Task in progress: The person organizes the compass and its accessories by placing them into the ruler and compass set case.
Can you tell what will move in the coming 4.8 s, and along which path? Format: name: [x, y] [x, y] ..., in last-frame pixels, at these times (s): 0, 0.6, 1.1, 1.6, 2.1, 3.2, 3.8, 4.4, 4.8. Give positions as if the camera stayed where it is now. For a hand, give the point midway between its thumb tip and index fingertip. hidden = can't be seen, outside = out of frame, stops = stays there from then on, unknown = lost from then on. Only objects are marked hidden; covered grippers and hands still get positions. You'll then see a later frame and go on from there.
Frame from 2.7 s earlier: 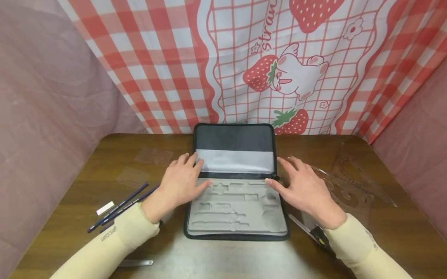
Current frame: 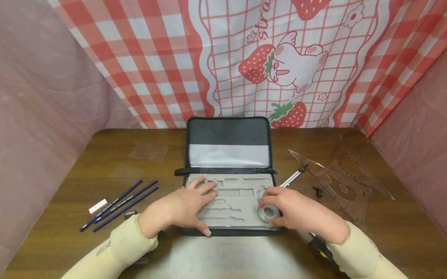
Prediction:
right hand: [269, 216] [268, 217] [269, 216] [273, 211] [278, 207] [279, 209] [299, 213] stops

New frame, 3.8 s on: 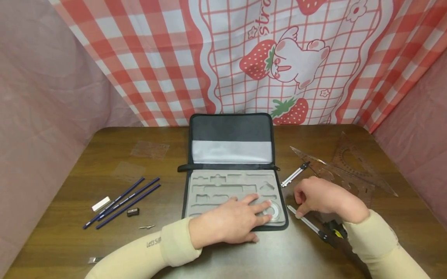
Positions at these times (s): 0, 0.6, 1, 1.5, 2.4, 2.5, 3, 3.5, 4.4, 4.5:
silver compass with black head: [309, 224] [309, 223] [309, 223] [305, 220] [311, 223] [315, 220] [274, 205] [236, 197] [225, 203] [225, 202]
left hand: [269, 228] [270, 227] [270, 227] [270, 227] [268, 224] [268, 220] [261, 195] [233, 197] [212, 205] [212, 205]
right hand: [301, 210] [302, 212] [302, 213] [302, 215] [327, 229] [330, 226] [289, 207] [250, 199] [241, 205] [240, 205]

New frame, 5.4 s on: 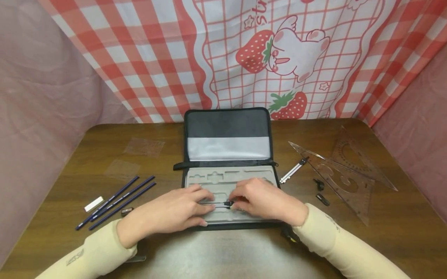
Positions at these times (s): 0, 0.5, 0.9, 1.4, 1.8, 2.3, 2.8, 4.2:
right hand: [234, 204] [234, 205] [233, 203] [233, 201] [232, 206] [231, 205] [232, 204] [306, 167]

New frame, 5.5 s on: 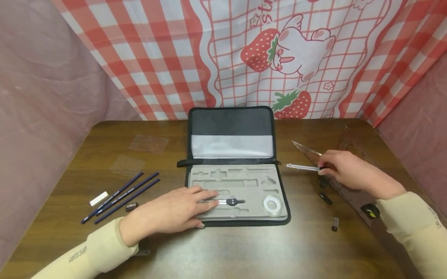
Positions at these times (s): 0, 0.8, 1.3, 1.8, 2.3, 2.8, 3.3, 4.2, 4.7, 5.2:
silver compass with black head: [308, 168] [225, 204] [220, 209] [221, 209] [223, 211] stops
black compass pen attachment: [325, 198] [325, 198] [325, 198] [325, 198] [325, 198] [325, 198] [325, 198] [319, 194] [290, 193] [245, 192]
left hand: [217, 213] [203, 202] [206, 211] [206, 216] [206, 217] [206, 217] [206, 217] [207, 218] [208, 217] [211, 213]
right hand: [320, 172] [247, 205] [235, 210] [234, 211] [240, 212] [243, 214] [306, 181] [322, 194] [292, 192] [243, 187]

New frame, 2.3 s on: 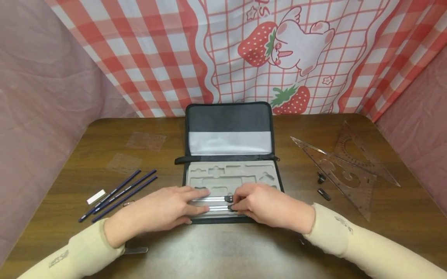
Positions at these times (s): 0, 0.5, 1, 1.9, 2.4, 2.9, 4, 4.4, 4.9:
black compass pen attachment: [324, 195] [324, 195] [324, 195] [318, 190] [288, 190] [243, 190] [219, 186] [218, 187] [223, 190]
right hand: [238, 210] [241, 211] [305, 177] [321, 190] [291, 189] [241, 184] [219, 182] [217, 184] [220, 188]

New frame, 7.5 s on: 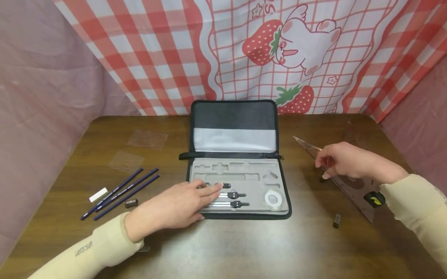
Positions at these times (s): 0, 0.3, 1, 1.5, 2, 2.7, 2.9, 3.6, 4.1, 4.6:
small black pencil clamp adapter: [324, 177] [324, 178] [289, 168] [270, 170] [269, 173] [270, 174] stops
right hand: [322, 171] [325, 181] [291, 171] [272, 171] [273, 171] [273, 174] [275, 174] [281, 174] [283, 177] [310, 172]

